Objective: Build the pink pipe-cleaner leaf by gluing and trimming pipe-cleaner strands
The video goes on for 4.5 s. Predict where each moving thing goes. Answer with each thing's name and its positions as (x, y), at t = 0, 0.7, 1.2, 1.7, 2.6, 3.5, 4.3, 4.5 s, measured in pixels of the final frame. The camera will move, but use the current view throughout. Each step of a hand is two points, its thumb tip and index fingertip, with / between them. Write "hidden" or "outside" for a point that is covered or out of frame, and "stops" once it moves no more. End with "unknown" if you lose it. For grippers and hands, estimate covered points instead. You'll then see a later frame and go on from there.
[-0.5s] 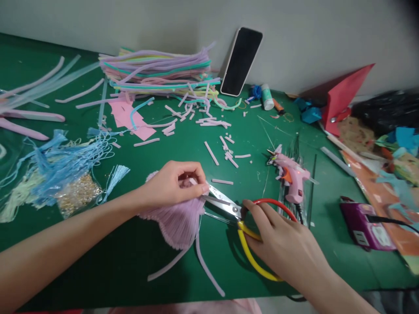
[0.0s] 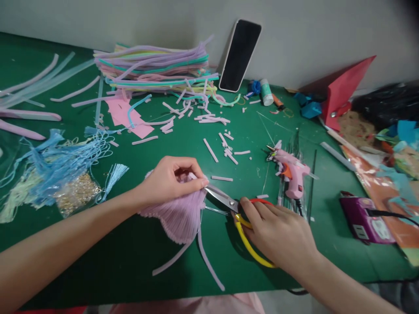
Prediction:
pink pipe-cleaner leaf: (179, 209) (183, 206) (181, 212) (175, 216) (171, 220) (189, 205) (207, 132) (207, 129)
scissors with red and yellow handles: (241, 212) (257, 187) stops
left hand: (208, 182)/(201, 185) (198, 173)/(198, 162) (199, 186)/(193, 173) (198, 182)/(203, 183) (198, 185)/(205, 190) (212, 175)/(210, 180) (204, 171)/(210, 185) (204, 180)/(208, 194)
right hand: (245, 212)/(243, 203) (259, 193)/(259, 180) (209, 200)/(207, 190) (223, 195)/(203, 193) (209, 195)/(205, 200) (214, 186)/(212, 188) (232, 181)/(224, 190) (230, 177)/(225, 191)

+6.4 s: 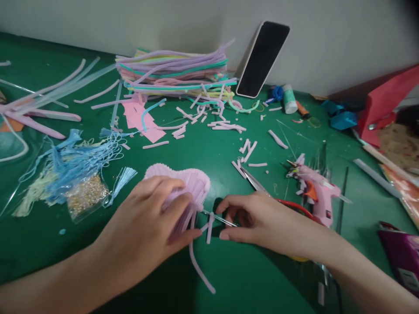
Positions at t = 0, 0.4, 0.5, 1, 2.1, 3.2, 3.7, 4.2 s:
pink pipe-cleaner leaf: (180, 190) (179, 180) (183, 180) (193, 182) (187, 182) (185, 180) stops
left hand: (195, 221)/(190, 201) (180, 224)/(193, 208) (168, 229)/(193, 206) (177, 233)/(197, 212) (212, 220)/(222, 201) (207, 215)/(222, 203) stops
right hand: (221, 232)/(218, 223) (215, 237)/(215, 241) (217, 236)/(217, 239) (221, 236)/(220, 240) (234, 200)/(230, 202) (231, 199)/(232, 202) (231, 200)/(232, 201) (231, 217)/(225, 202)

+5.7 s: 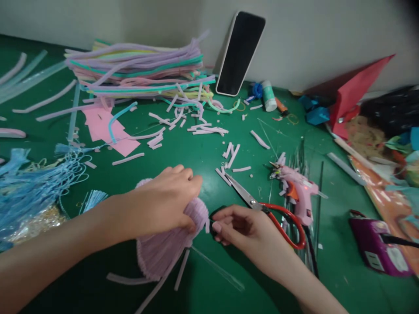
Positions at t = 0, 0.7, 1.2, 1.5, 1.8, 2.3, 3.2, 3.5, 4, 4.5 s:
pink pipe-cleaner leaf: (167, 234) (136, 211) (156, 206) (172, 205) (171, 209) (214, 199) (157, 199) (157, 201) (161, 199) (160, 198)
left hand: (191, 218)/(187, 202) (182, 298)/(175, 308) (208, 310)/(194, 294) (217, 313)/(199, 297) (206, 296)/(201, 304) (204, 294)/(179, 298) (217, 241)/(196, 258) (218, 242)/(191, 266) (217, 244)/(207, 259) (216, 241)/(205, 252)
right hand: (212, 225)/(212, 224) outside/(258, 296) (241, 285)/(232, 267) (245, 282)/(239, 258) (239, 279)/(235, 262) (249, 255)/(248, 250) (226, 254)/(218, 249) (220, 258)/(216, 251) (217, 257)/(214, 250) (224, 252)/(216, 249)

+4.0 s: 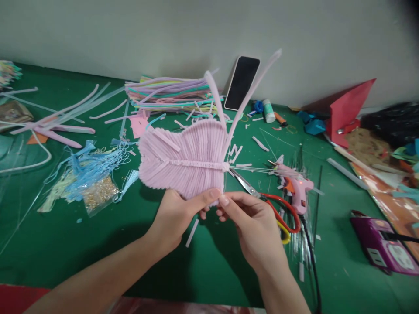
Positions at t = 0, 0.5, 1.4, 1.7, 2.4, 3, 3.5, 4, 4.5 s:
pink pipe-cleaner leaf: (186, 162) (185, 164) (193, 165) (189, 166) (190, 162) (175, 172) (224, 165) (206, 164) (205, 163)
left hand: (219, 191)/(212, 204) (219, 191)/(211, 202) (223, 198)/(214, 206) (220, 197)/(210, 207) (218, 189)/(210, 200) (200, 208)/(205, 203) (199, 211)/(212, 178) (205, 178)/(204, 160) (206, 179)/(206, 160)
right hand: (219, 199)/(218, 199) (224, 199)/(219, 203) (218, 207)/(219, 208) (218, 202)/(219, 203) (222, 201)/(216, 209) (212, 209)/(199, 211) (245, 198)/(239, 206) (231, 196)/(220, 207) (231, 194)/(219, 206)

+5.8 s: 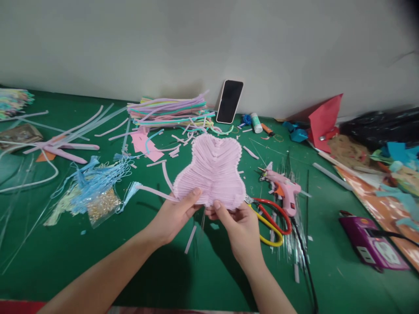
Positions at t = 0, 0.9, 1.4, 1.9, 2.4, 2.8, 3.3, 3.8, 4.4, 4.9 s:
pink pipe-cleaner leaf: (212, 174) (225, 175) (235, 177) (239, 175) (194, 187) (191, 183) (187, 185) (177, 189) stops
left hand: (205, 188)/(206, 172) (206, 190)/(206, 187) (209, 192)/(204, 191) (201, 188)/(200, 193) (178, 220)/(193, 210) (183, 206)/(196, 198) (186, 212)/(198, 198) (184, 206)/(202, 196) (183, 209)/(199, 200) (183, 210)/(197, 208)
right hand: (213, 202)/(213, 202) (223, 200)/(221, 198) (225, 197)/(224, 196) (222, 195)/(220, 192) (199, 207)/(206, 214) (205, 223)/(200, 215) (215, 228)/(213, 227) (175, 244)/(179, 234) (209, 230)/(201, 210) (194, 232)/(197, 212)

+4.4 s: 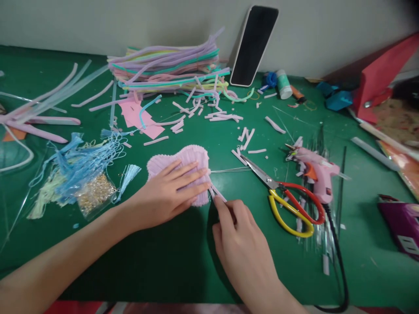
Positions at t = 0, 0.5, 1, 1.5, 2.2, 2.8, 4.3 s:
left hand: (193, 197)/(212, 186) (192, 199)/(208, 195) (195, 209)/(211, 194) (196, 214)/(211, 193) (196, 212)/(210, 190) (192, 205)/(209, 196) (194, 206)/(206, 199)
right hand: (225, 221)/(214, 198) (208, 225)/(209, 201) (192, 241)/(200, 216) (217, 231)/(211, 209) (218, 208)/(211, 195) (218, 213)/(216, 204) (211, 194)/(210, 194)

